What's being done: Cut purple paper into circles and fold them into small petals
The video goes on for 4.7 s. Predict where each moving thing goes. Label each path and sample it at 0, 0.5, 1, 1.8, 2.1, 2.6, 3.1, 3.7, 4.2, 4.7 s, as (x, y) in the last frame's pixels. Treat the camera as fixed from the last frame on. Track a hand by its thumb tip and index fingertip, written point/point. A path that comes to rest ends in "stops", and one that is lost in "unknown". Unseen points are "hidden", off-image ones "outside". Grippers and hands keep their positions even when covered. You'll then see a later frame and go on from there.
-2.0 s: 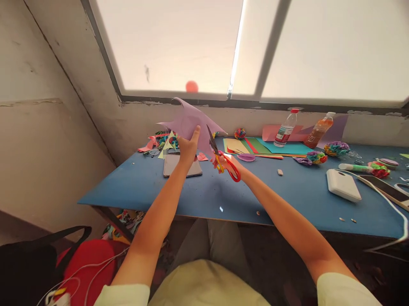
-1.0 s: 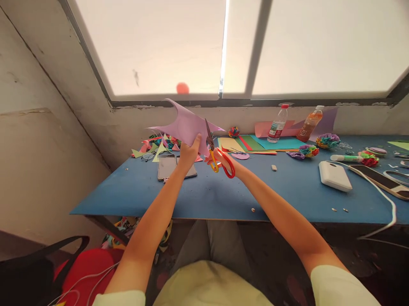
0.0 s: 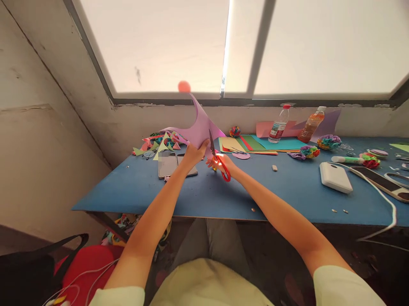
purple paper sheet: (198, 129) (204, 137) (202, 136) (202, 134) (198, 130) (192, 127) (192, 128) (192, 129) (194, 134) hidden
scissors with red and yellow handles: (215, 156) (216, 158) (216, 158) (216, 158) (216, 158) (216, 156) (214, 155) (214, 154) (215, 155) (233, 127)
left hand: (210, 141)/(205, 145) (211, 144)/(208, 143) (210, 144)/(211, 143) (210, 144)/(208, 139) (210, 142)/(206, 139) (209, 135)/(205, 136) unknown
right hand: (207, 160)/(209, 164) (207, 161)/(208, 165) (209, 163)/(213, 166) (211, 165)/(216, 165) (210, 166)/(216, 165) (209, 164)/(217, 165) (204, 160)/(210, 166) (216, 149)/(203, 165) (219, 144)/(205, 164) (224, 130)/(235, 131)

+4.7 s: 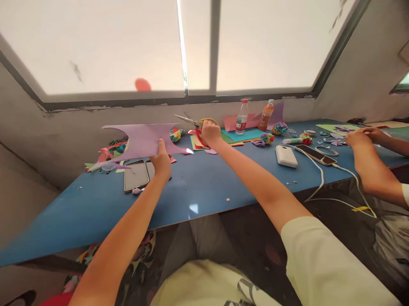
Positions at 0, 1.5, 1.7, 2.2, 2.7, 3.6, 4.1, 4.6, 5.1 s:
scissors with red and yellow handles: (199, 126) (203, 137) (202, 137) (203, 135) (183, 151) (182, 154) stops
right hand: (190, 130)/(202, 129) (213, 130)/(203, 130) (212, 131)/(204, 132) (210, 125)/(194, 135) (183, 141)/(183, 165) (179, 145)/(179, 165) (180, 141)/(173, 163) (184, 140)/(172, 164) (186, 140)/(173, 165)

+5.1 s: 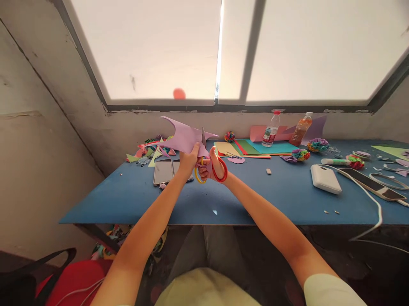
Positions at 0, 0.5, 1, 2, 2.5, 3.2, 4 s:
purple paper sheet: (186, 137) (187, 137) (188, 135) (187, 132) (185, 131) (190, 129) (193, 133)

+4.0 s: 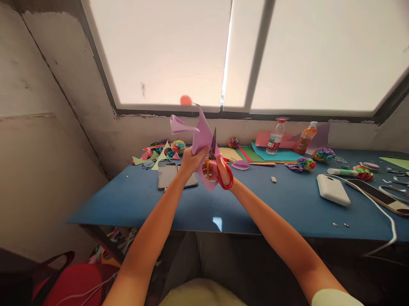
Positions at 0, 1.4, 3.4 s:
left hand: (209, 149)/(201, 156) (210, 152)/(204, 155) (189, 143)/(187, 146)

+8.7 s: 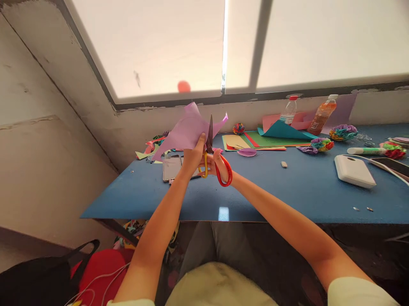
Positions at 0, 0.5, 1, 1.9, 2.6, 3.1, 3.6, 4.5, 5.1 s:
left hand: (206, 133)/(203, 141) (210, 135)/(206, 149) (212, 135)/(206, 147) (203, 136)/(196, 148) (204, 140)/(193, 148) (203, 141)/(192, 148) (205, 132)/(202, 146) unknown
right hand: (217, 149)/(197, 164) (223, 144)/(201, 163) (225, 144)/(204, 164) (218, 145)/(205, 166) (222, 141)/(202, 163) (220, 141)/(205, 164) (218, 147)/(206, 167) (219, 144)/(198, 162) (220, 144)/(208, 164)

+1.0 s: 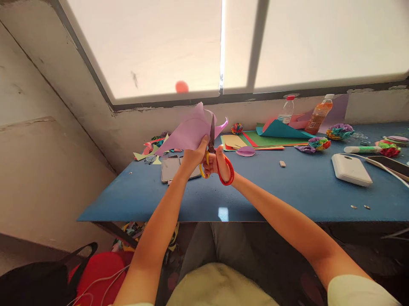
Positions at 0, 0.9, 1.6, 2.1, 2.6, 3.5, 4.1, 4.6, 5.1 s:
purple paper sheet: (190, 131) (184, 132) (184, 130) (184, 131) (182, 133) (183, 131) (184, 129) (179, 126) (189, 126)
left hand: (210, 136)/(204, 147) (201, 137)/(194, 148) (202, 140)/(191, 149) (201, 141)/(191, 149) (204, 132)/(201, 147) unknown
right hand: (223, 144)/(203, 165) (216, 145)/(204, 167) (220, 141)/(200, 164) (218, 141)/(203, 165) (216, 147)/(205, 167) (217, 145)/(196, 162) (218, 144)/(207, 165) (212, 150)/(197, 167) (219, 142)/(199, 162)

